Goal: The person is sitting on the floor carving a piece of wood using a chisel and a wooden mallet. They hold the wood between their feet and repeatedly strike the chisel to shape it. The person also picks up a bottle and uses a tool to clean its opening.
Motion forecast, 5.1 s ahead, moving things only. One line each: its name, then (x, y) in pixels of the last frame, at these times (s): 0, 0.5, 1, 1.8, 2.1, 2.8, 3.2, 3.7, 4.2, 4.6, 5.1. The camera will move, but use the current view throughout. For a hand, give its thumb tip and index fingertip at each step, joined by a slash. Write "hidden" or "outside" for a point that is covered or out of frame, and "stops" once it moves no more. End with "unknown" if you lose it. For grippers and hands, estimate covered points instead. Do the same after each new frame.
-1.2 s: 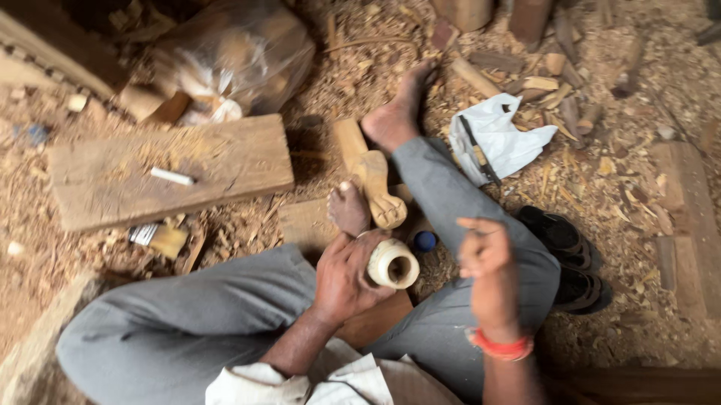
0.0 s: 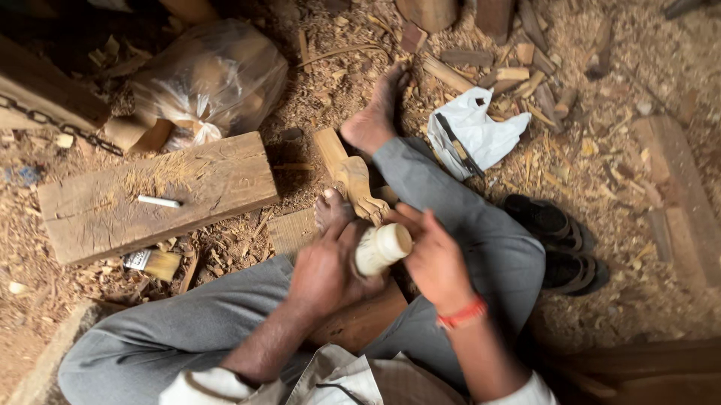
cream plastic bottle: (377, 250) (320, 204) (310, 217) (305, 228) (300, 227) (307, 244) (308, 241) (313, 245) (311, 245) (330, 238) (345, 245)
bunch of small metal chisels: hidden (402, 219) (387, 217) (381, 218) (379, 222) (378, 232) (375, 226) (374, 229) (371, 234) (358, 221) hidden
thin dark metal chisel: hidden (367, 200) (329, 206) (325, 204) (324, 203) (326, 212) (322, 210) (327, 208) stops
left hand: (377, 274)/(365, 231) (335, 226)/(362, 189) (333, 233)/(335, 192) (332, 242)/(331, 200) (331, 241)/(327, 200) (328, 266)/(330, 218) (330, 258)/(331, 216) (336, 265)/(331, 220) (332, 266)/(331, 221) (328, 266)/(324, 216) (346, 270)/(340, 217)
right hand: (431, 219)/(403, 216) (421, 190)/(391, 181) (418, 184)/(377, 176) (409, 188)/(371, 184) (397, 199)/(370, 197) (390, 217)/(382, 214) (394, 233)/(379, 221) (384, 227)/(373, 226) (382, 234)/(371, 225) (419, 184)/(410, 173) (475, 132)/(465, 124)

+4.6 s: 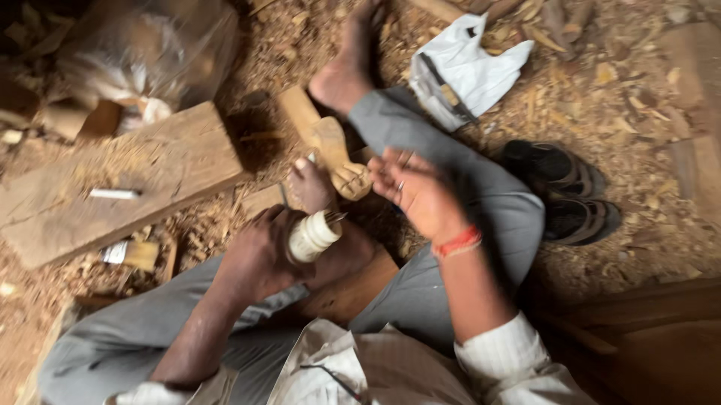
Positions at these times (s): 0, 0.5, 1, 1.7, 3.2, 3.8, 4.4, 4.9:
cream plastic bottle: (306, 240) (323, 247) (345, 300) (344, 306) (272, 217) (258, 212) (255, 224) (255, 227)
bunch of small metal chisels: (336, 217) hidden hidden hidden (364, 231) (346, 228) (342, 234) (337, 233)
thin dark metal chisel: (299, 205) (297, 205) (352, 266) (332, 245) (311, 215) (282, 206) (279, 215) (279, 216)
left hand: (308, 270)/(297, 216) (327, 273)/(313, 217) (351, 316)/(360, 265) (352, 321)/(361, 275) (309, 234)/(310, 201) (293, 226)/(292, 198) (286, 233)/(288, 205) (287, 234)/(287, 209)
right hand: (398, 168)/(388, 155) (457, 100)/(446, 91) (369, 221)/(362, 210) (355, 246)/(353, 246) (372, 189)/(342, 188) (360, 202)/(333, 206) (358, 226)/(341, 229) (351, 238)/(351, 229)

